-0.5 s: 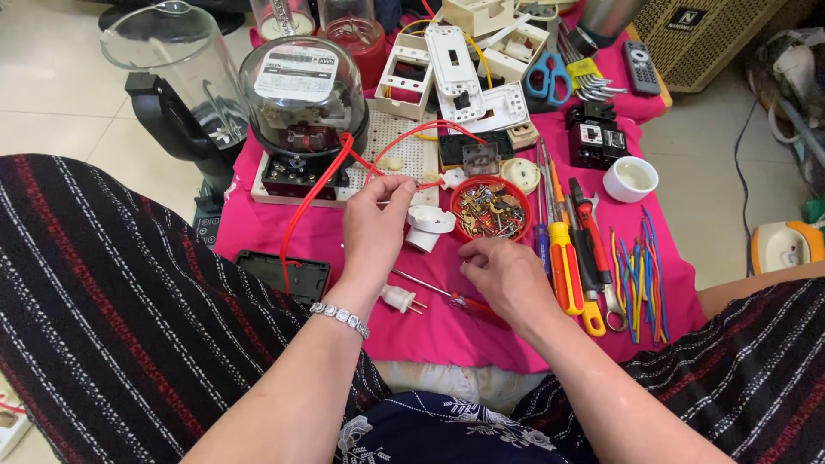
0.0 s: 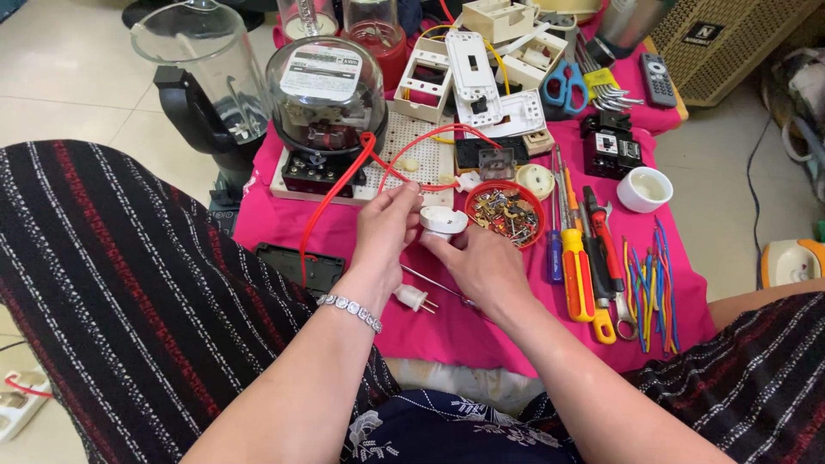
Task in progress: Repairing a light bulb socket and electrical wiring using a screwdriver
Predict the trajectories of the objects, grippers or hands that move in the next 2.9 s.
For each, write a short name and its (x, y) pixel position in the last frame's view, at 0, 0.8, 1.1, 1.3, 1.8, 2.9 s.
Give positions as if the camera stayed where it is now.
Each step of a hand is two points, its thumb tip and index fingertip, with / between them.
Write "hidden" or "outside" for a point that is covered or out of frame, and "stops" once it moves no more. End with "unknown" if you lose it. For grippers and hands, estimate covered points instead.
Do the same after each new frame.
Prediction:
red-handled screwdriver: (454, 294) (460, 299) (468, 298) (504, 293) (508, 262) (515, 264)
left hand: (415, 186)/(415, 189) (410, 183)/(404, 175) (400, 181)/(409, 168) (382, 169)/(385, 162) (396, 169)/(405, 160) (407, 169)/(419, 163)
right hand: (428, 241)/(452, 257) (472, 319)/(478, 303) (493, 324)/(493, 312) (523, 314)/(513, 304) (530, 288)/(511, 273) (532, 292)/(524, 290)

